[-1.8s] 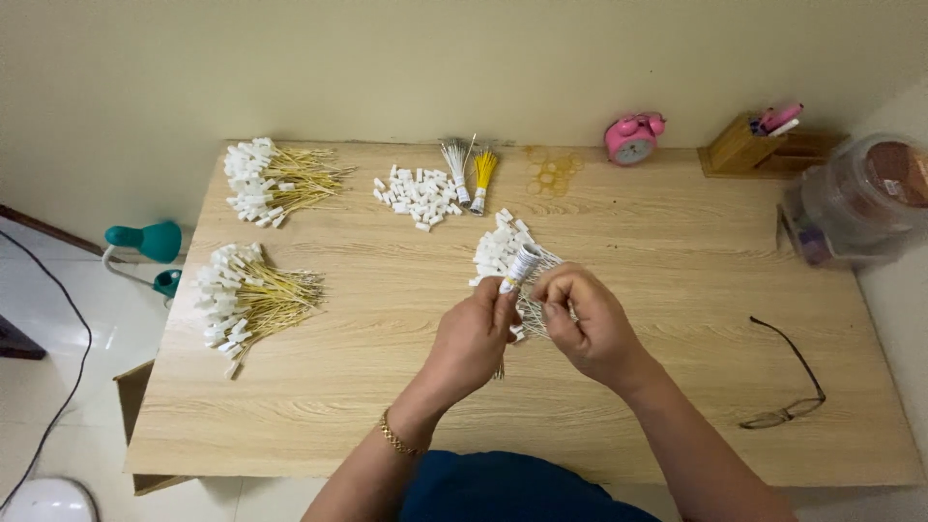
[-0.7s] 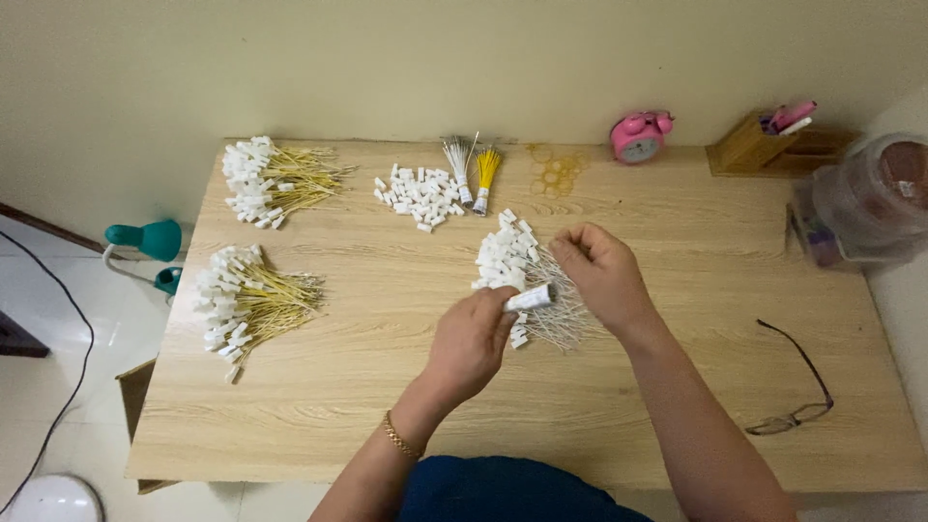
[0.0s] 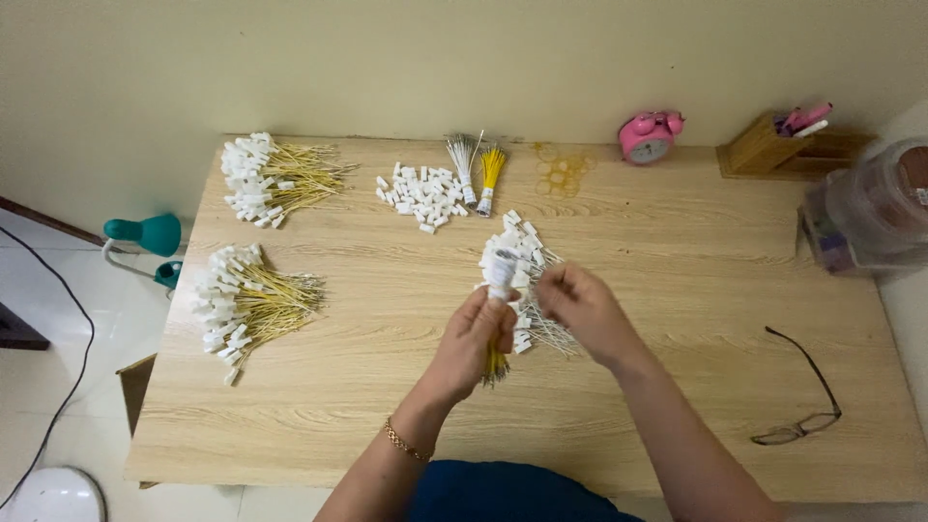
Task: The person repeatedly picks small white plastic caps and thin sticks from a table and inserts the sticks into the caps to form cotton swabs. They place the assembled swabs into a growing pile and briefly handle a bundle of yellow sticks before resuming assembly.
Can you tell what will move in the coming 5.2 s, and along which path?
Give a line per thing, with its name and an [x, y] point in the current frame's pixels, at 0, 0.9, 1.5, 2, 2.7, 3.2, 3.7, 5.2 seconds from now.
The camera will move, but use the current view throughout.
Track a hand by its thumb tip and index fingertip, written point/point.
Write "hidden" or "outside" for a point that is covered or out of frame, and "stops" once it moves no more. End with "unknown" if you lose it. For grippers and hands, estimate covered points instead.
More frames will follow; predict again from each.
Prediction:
bundle of yellow sticks: [497, 319] [487, 307] [526, 298] [553, 395] [554, 411] [504, 392] [554, 405] [670, 304]
white paper wrapper: [502, 274] [486, 267] [537, 254] [594, 349] [615, 368] [708, 520] hidden hidden
left hand: [500, 301]/[521, 304] [490, 291]/[501, 285] [529, 277]/[518, 242] [550, 397]/[562, 346] [549, 424]/[554, 357] [499, 405]/[485, 339] [567, 406]/[547, 345] [508, 294]/[510, 275]
right hand: [544, 283]/[541, 295] [562, 172]/[565, 178] [538, 267]/[525, 265] [603, 351]/[594, 345] [612, 366]/[602, 363] outside/[695, 504] [564, 412]/[564, 413] [690, 291]/[696, 292]

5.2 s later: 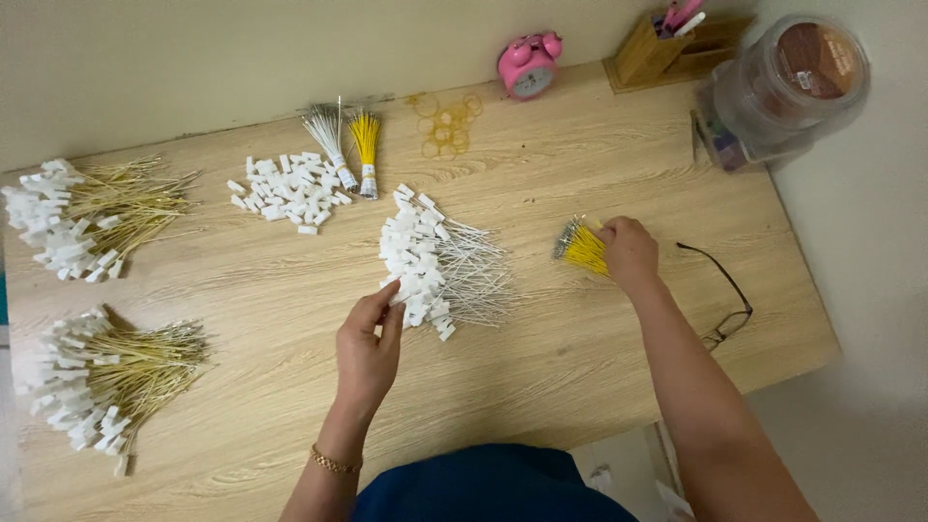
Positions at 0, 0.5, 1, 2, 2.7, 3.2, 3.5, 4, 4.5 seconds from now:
small bunch of yellow sticks: [597, 229] [622, 202] [469, 335] [449, 403] [435, 377] [505, 305] [496, 312] [504, 316] [461, 354]
white cap with white stick: hidden [380, 307] [396, 350] [410, 398] [406, 381] [400, 396] [396, 404] [390, 417] hidden
white cap with white stick: hidden hidden hidden hidden hidden hidden hidden [429, 291] [404, 356]
left hand: [402, 307]/[400, 284] [379, 313]/[382, 298] [396, 358]/[397, 334] [394, 403]/[410, 381] [395, 383]/[406, 367] [386, 395]/[379, 379] [424, 307]/[426, 283] [428, 297]/[430, 288] [398, 364]/[403, 342]
right hand: [605, 232]/[612, 230] [617, 207]/[618, 203] [446, 349]/[443, 339] [432, 413]/[434, 393] [420, 387]/[424, 380] [496, 308]/[499, 306] [484, 318]/[484, 304] [490, 316]/[488, 315] [438, 363]/[442, 355]

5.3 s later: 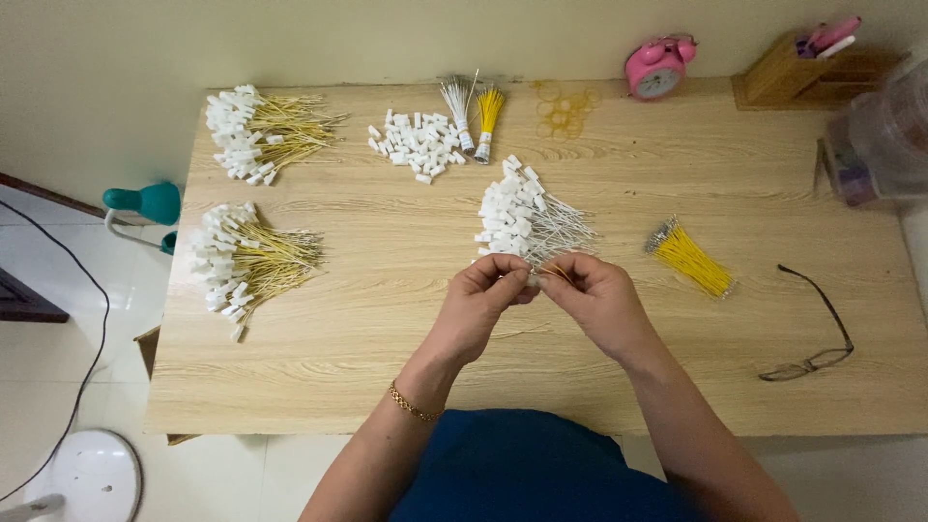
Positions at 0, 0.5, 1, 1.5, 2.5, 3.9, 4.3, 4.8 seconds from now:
small bunch of yellow sticks: [561, 274] [570, 275] [570, 276] [564, 279] [551, 295] [568, 270] [557, 284] [561, 287]
white cap with white stick: [526, 276] [525, 271] [524, 273] [527, 279] [491, 301] [485, 319] stops
left hand: [521, 273]/[528, 271] [509, 270]/[517, 259] [509, 273]/[516, 262] [511, 281]/[519, 272] [488, 308]/[490, 302] [515, 273]/[524, 265] [508, 278]/[517, 273] [514, 282]/[522, 275]
right hand: [545, 279]/[541, 272] [551, 280]/[552, 274] [549, 281]/[556, 280] [542, 284]/[548, 281] [530, 296]/[526, 297] [552, 273]/[556, 265] [544, 289]/[548, 282] [542, 286]/[546, 285]

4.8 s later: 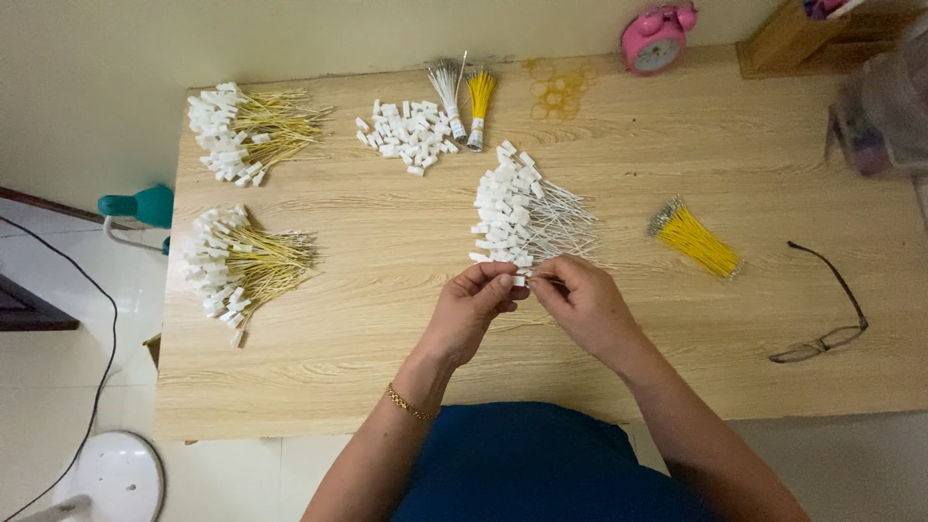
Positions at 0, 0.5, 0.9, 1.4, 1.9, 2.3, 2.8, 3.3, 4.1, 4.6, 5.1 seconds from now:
small bunch of yellow sticks: [554, 283] [569, 273] [578, 267] [555, 261] [547, 269] [546, 268] [551, 266] [556, 261] [549, 268] stops
white cap with white stick: [519, 280] [479, 298] [481, 302] [484, 306] hidden hidden hidden hidden hidden hidden hidden
left hand: [507, 279]/[515, 272] [479, 300]/[478, 294] [500, 277]/[492, 265] [501, 264]/[495, 255] [506, 271]/[509, 255] stops
right hand: [534, 283]/[538, 282] [548, 267]/[545, 270] [567, 264]/[572, 262] [538, 265]/[537, 257] [531, 271]/[534, 265] [532, 272]/[538, 267] [537, 270]/[541, 263] [543, 262]/[551, 256] [532, 273]/[540, 270] stops

